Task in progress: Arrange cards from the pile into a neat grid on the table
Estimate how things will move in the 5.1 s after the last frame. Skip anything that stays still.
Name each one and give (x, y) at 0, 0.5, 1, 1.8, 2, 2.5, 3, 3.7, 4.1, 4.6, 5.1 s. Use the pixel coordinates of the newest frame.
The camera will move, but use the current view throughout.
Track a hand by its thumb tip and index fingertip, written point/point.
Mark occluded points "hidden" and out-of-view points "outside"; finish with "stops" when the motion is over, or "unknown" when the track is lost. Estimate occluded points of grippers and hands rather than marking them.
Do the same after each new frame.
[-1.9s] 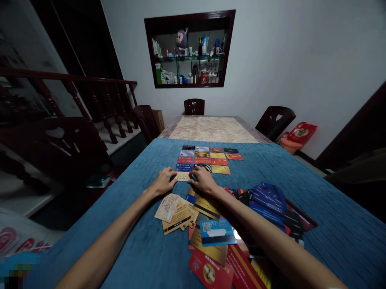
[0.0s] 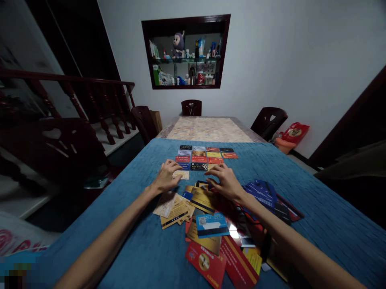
gold card with black stripe: (203, 201) (204, 200) (203, 199) (204, 195) (205, 195) (205, 190) (205, 190) (206, 188) (209, 187) (209, 180) (205, 161)
left hand: (181, 175)/(184, 171) (198, 205)/(205, 196) (198, 207)/(203, 200) (199, 200)/(200, 202) (197, 192)/(199, 195) (193, 189)/(201, 184) (193, 190)/(202, 182) (193, 189)/(200, 181) (195, 190)/(204, 177) (199, 186)/(206, 171) (197, 168)/(202, 157)
right hand: (206, 179)/(204, 176) (207, 207)/(208, 199) (206, 215)/(210, 208) (211, 202)/(208, 202) (214, 195)/(209, 195) (218, 192)/(210, 186) (218, 193)/(210, 185) (216, 194)/(210, 181) (219, 192)/(214, 179) (218, 187)/(214, 173) (214, 169)/(208, 158)

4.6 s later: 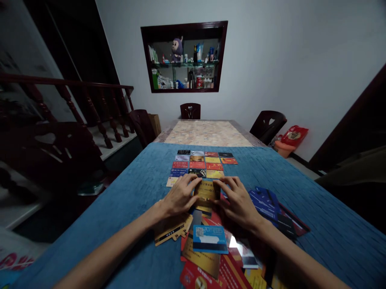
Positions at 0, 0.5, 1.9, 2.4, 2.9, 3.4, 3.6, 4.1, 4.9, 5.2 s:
gold card with black stripe: (206, 190) (203, 168) (198, 158) stops
left hand: (197, 196)/(204, 180) (194, 175)/(200, 164) (192, 160)/(194, 159) (192, 160)/(194, 160) (192, 159)/(193, 161) (193, 159)/(195, 159) (193, 162)/(196, 162) (197, 181)/(202, 179) (203, 219)/(206, 217) (205, 232)/(210, 227)
right hand: (216, 197)/(212, 182) (212, 177)/(206, 164) (204, 161)/(201, 158) (204, 160)/(201, 159) (204, 160)/(201, 159) (207, 159)/(203, 158) (210, 162)/(206, 161) (218, 175)/(214, 175) (220, 260)/(208, 229) (220, 260)/(210, 234)

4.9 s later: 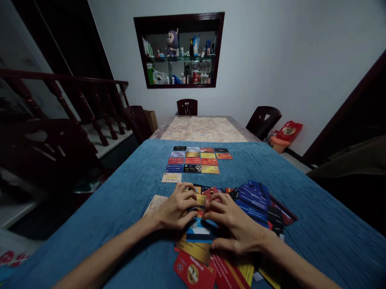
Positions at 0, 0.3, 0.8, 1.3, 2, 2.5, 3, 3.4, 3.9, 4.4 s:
light blue card: (201, 230) (202, 229) (205, 224) (205, 205) (206, 203) (206, 201) (211, 193) (225, 177) (228, 163) (228, 161)
left hand: (196, 213)/(199, 211) (197, 225)/(202, 219) (198, 234)/(204, 225) (194, 208)/(205, 201) (193, 208)/(203, 198) (194, 206)/(204, 194) (202, 202)/(209, 185) (218, 184)/(221, 171) (222, 167)/(223, 161) (223, 164)/(223, 161)
right hand: (210, 250)/(200, 222) (211, 250)/(203, 226) (214, 232)/(208, 222) (219, 206)/(209, 199) (219, 205)/(209, 198) (217, 211)/(209, 191) (224, 201)/(216, 184) (236, 183)/(229, 170) (235, 168)/(231, 159) (233, 166)/(230, 160)

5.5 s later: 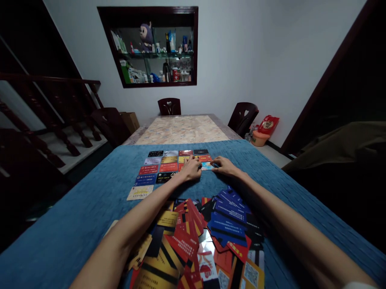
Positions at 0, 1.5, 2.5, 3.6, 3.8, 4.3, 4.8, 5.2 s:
dark blue card: (228, 226) (229, 220) (229, 212) (226, 202) (225, 200) (225, 199) (219, 206) (188, 195)
left hand: (200, 169)/(202, 170) (223, 229)/(228, 215) (221, 213)/(223, 217) (210, 202)/(222, 195) (210, 201)/(222, 194) (213, 204)/(221, 190) (204, 211)/(213, 192) (175, 203)/(184, 185)
right hand: (212, 170)/(209, 165) (234, 229)/(228, 214) (239, 216)/(233, 213) (239, 209)/(230, 195) (237, 210)/(231, 193) (236, 208)/(231, 190) (227, 214)/(223, 193) (196, 206)/(192, 185)

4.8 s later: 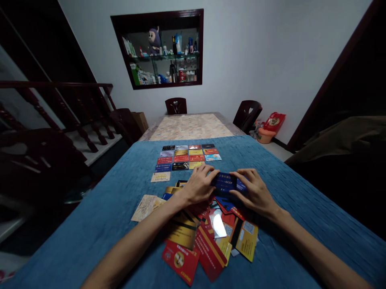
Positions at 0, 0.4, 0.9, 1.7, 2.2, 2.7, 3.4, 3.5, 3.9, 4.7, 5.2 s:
dark blue card: (225, 183) (197, 176) (166, 165) (159, 168) stops
bronze-gold card with black stripe: (183, 232) (183, 232) (183, 232) (183, 232) (183, 232) (183, 232) (183, 232) (183, 232) (183, 232) (187, 234) (197, 227)
left hand: (213, 187)/(220, 173) (191, 181)/(197, 168) (163, 172)/(168, 162) (156, 173)/(160, 168) (157, 173)/(160, 168) (157, 173)/(161, 169) (156, 172)/(160, 170) (156, 171)/(160, 169) (161, 168)/(164, 168) (182, 251)/(191, 229) (192, 243)/(199, 222)
right hand: (231, 188)/(228, 172) (207, 182)/(204, 167) (177, 171)/(174, 163) (168, 172)/(167, 167) (168, 172)/(168, 168) (168, 171)/(168, 168) (169, 170)/(169, 166) (171, 169)/(169, 166) (179, 172)/(176, 170) (194, 197)/(190, 198) (196, 198)/(194, 200)

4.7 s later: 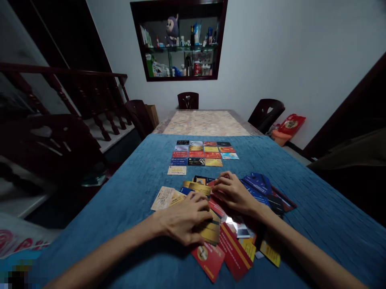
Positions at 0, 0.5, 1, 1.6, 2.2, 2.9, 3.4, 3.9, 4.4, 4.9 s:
bronze-gold card with black stripe: (208, 229) (218, 223) (220, 208) (216, 196) (215, 187) (216, 184) (217, 182) (216, 179) (215, 184) (216, 185)
left hand: (205, 245)/(214, 224) (215, 238)/(221, 218) (217, 216)/(223, 200) (210, 201)/(217, 194) (203, 190)/(211, 186) (206, 185)/(209, 183) (207, 187)/(209, 187) (208, 186)/(210, 186) (203, 187)/(209, 177) (206, 192)/(215, 176)
right hand: (214, 193)/(210, 193) (217, 194)/(214, 196) (231, 195)/(220, 193) (225, 194)/(221, 195) (227, 189)/(220, 183) (224, 190)/(219, 182) (220, 191)/(219, 189) (226, 183)/(222, 182) stops

